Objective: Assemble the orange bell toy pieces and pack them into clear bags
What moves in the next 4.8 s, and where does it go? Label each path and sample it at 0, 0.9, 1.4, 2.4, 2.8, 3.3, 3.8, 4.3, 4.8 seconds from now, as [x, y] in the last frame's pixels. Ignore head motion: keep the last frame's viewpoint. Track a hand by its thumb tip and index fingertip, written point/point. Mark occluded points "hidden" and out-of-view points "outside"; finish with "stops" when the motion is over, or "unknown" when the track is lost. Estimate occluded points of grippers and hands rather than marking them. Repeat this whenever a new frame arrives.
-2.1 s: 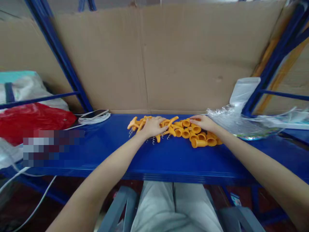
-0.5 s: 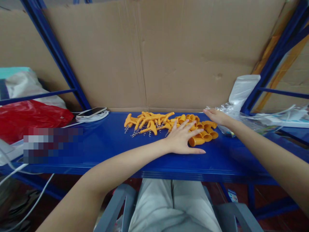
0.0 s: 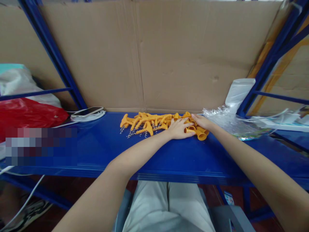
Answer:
pile of orange corkscrew handles: [148, 122] [148, 120] [148, 118] [145, 116] stops
pile of orange bell pieces: [192, 125] [185, 120] [182, 118] [178, 118] [182, 115] stops
orange T-shaped corkscrew handle: [125, 121] [125, 121] [125, 121] [126, 111] [127, 107] [128, 99] [137, 96] [155, 113] [159, 116]
left hand: [196, 134]/[194, 124] [169, 130]/[170, 119] [160, 124]/[162, 119] unknown

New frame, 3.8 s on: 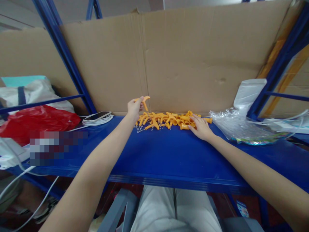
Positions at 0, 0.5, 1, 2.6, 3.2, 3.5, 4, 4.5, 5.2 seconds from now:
orange T-shaped corkscrew handle: [143, 101] [161, 117] [165, 120] [167, 108] [168, 104] [167, 105] [170, 107] [173, 110] [173, 111]
orange bell piece: [185, 127] [185, 127] [184, 126] [182, 128] [178, 129] [178, 130] stops
left hand: [143, 97]/[142, 101] [161, 113]/[160, 117] [166, 117]/[165, 121] [166, 105]/[165, 108] [167, 102]/[165, 106] [165, 103]/[165, 106] [168, 104]/[167, 108] [170, 108]/[171, 112] [173, 109]/[172, 111]
right hand: [189, 125]/[188, 117] [187, 122]/[184, 120] [185, 125]/[182, 124] [180, 131]/[185, 127] [176, 134]/[178, 132] [175, 135]/[178, 134] [174, 134]/[176, 133] [173, 132]/[176, 132] [172, 132]/[175, 132]

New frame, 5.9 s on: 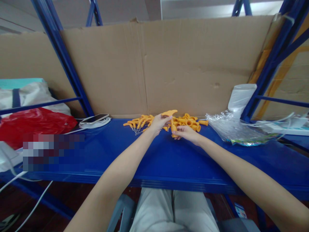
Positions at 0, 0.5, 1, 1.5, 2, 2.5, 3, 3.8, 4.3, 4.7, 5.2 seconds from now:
orange T-shaped corkscrew handle: [170, 114] [168, 113] [167, 112] [167, 113] [169, 111] [176, 107] [173, 109] [173, 109] [173, 109] stops
orange bell piece: [174, 131] [174, 130] [173, 129] [173, 130] [173, 130] [178, 126] [176, 128] [176, 127] [176, 128] stops
left hand: [172, 117]/[171, 116] [171, 116]/[170, 115] [170, 115]/[168, 115] [169, 116]/[169, 116] [172, 115]/[170, 114] [181, 110]/[178, 110] [177, 112]/[174, 113] [176, 111]/[174, 112] [176, 111]/[174, 114] [177, 112]/[175, 114] [179, 113]/[175, 115]
right hand: [171, 133]/[173, 133] [171, 130]/[173, 131] [171, 126]/[172, 130] [172, 125]/[172, 128] [170, 125]/[171, 129] [172, 121]/[176, 123] [173, 120]/[173, 123] [173, 121]/[172, 123] [174, 121]/[170, 124] stops

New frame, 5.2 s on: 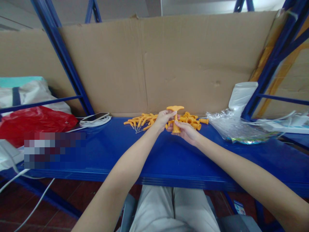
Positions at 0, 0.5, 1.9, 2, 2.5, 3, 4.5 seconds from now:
left hand: [179, 111]/[176, 114] [177, 112]/[176, 114] [179, 114]/[177, 118] [179, 114]/[176, 118] [179, 116]/[176, 117] [179, 118]/[175, 117] [178, 115]/[170, 106]

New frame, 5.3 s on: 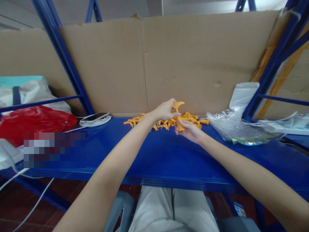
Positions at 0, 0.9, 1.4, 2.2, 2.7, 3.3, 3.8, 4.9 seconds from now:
right hand: [176, 120]/[175, 124] [174, 125]/[175, 127] [170, 124]/[176, 128] [168, 128]/[172, 126] [173, 125]/[173, 128] stops

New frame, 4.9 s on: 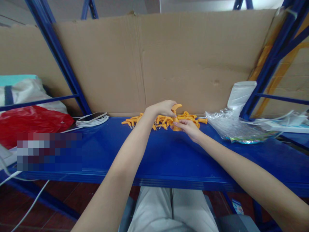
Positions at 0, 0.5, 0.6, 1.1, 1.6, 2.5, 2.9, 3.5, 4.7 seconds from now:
left hand: [174, 117]/[177, 108] [176, 115]/[179, 108] [176, 115]/[179, 108] [177, 115]/[180, 109] [178, 108]/[180, 109] [177, 104]/[174, 112] [179, 104]/[173, 114] [182, 102]/[176, 111] [179, 107]/[177, 110]

